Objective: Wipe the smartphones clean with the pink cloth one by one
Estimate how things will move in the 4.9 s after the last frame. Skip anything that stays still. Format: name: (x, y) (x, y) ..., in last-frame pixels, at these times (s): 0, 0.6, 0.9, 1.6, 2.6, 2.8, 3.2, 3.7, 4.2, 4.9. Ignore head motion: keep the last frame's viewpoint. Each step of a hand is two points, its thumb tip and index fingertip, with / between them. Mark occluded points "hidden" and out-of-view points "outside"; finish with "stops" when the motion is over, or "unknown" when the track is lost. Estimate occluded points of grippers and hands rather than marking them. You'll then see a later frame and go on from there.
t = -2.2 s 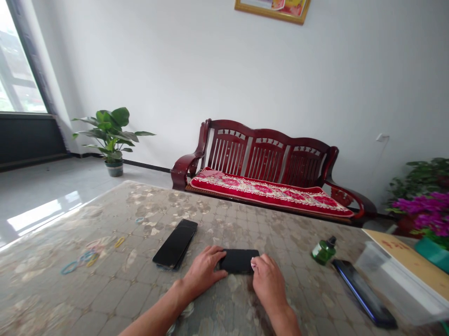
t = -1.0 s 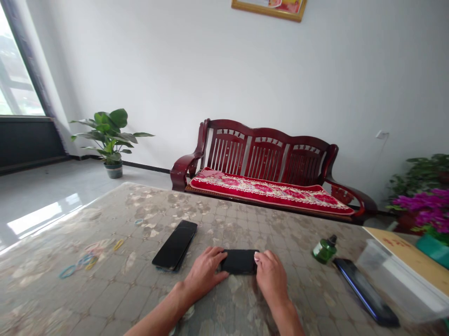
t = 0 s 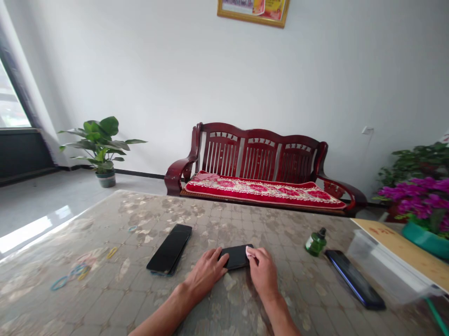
blue-backed smartphone: (235, 258) (236, 258) (236, 266) (232, 259) (234, 257) (240, 258) (241, 257) (245, 252) (249, 250) (245, 250)
small pink cloth: (249, 252) (252, 245) (250, 246) (238, 247) (244, 246) (259, 243) (260, 243) (262, 241) (260, 240) (255, 242)
left hand: (222, 270)/(228, 258) (224, 253)/(223, 258) (231, 260)/(227, 262) (225, 256)/(223, 258) (228, 257)/(225, 261) (228, 258)/(226, 260) (235, 257)/(237, 257) (253, 246)/(251, 249) (251, 248)/(251, 249) (241, 248)/(243, 250)
right hand: (252, 253)/(246, 251) (255, 246)/(251, 243) (254, 247)/(249, 245) (242, 253)/(235, 248) (246, 254)/(239, 248) (262, 247)/(257, 243) (265, 245)/(260, 243) (268, 246)/(262, 241) (266, 248)/(260, 239) (260, 254)/(253, 243)

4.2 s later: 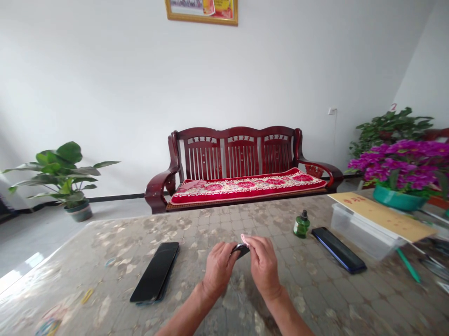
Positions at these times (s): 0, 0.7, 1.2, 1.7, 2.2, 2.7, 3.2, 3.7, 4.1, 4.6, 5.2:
blue-backed smartphone: (235, 252) (231, 253) (232, 253) (230, 255) (225, 254) (215, 266) (217, 267) (221, 265) (221, 267) (224, 271) (233, 270)
small pink cloth: (244, 239) (238, 243) (246, 244) (243, 245) (237, 245) (225, 254) (231, 250) (241, 244) (234, 253) (234, 253) (228, 262)
left hand: (238, 249)/(239, 250) (228, 252)/(231, 253) (226, 245)/(226, 245) (229, 247)/(232, 246) (219, 251)/(220, 253) (210, 269)/(209, 272) (211, 270)/(212, 274) (211, 271)/(215, 263) (210, 273)/(215, 261) (216, 297)/(226, 276) (223, 296)/(231, 289)
right hand: (251, 245)/(244, 238) (245, 253)/(236, 244) (248, 244)/(244, 243) (245, 249)/(240, 246) (243, 252)/(236, 246) (229, 261)/(220, 257) (234, 258)/(225, 255) (245, 245)/(240, 245) (237, 253)/(231, 254) (239, 256)/(230, 253) (234, 264)/(226, 267)

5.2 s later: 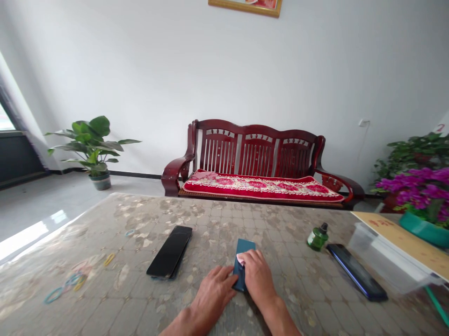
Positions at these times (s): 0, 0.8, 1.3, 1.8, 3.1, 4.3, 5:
small pink cloth: (240, 258) (242, 255) (240, 247) (240, 244) (249, 254) (247, 249) (246, 245)
left hand: (232, 289)/(240, 284) (241, 300)/(241, 306) (246, 297)/(242, 305) stops
right hand: (246, 261)/(237, 262) (248, 255)/(241, 260) (245, 248)/(239, 253) (245, 244)/(239, 249) (253, 252)/(246, 255) (253, 248)/(245, 252) (251, 245)/(244, 248)

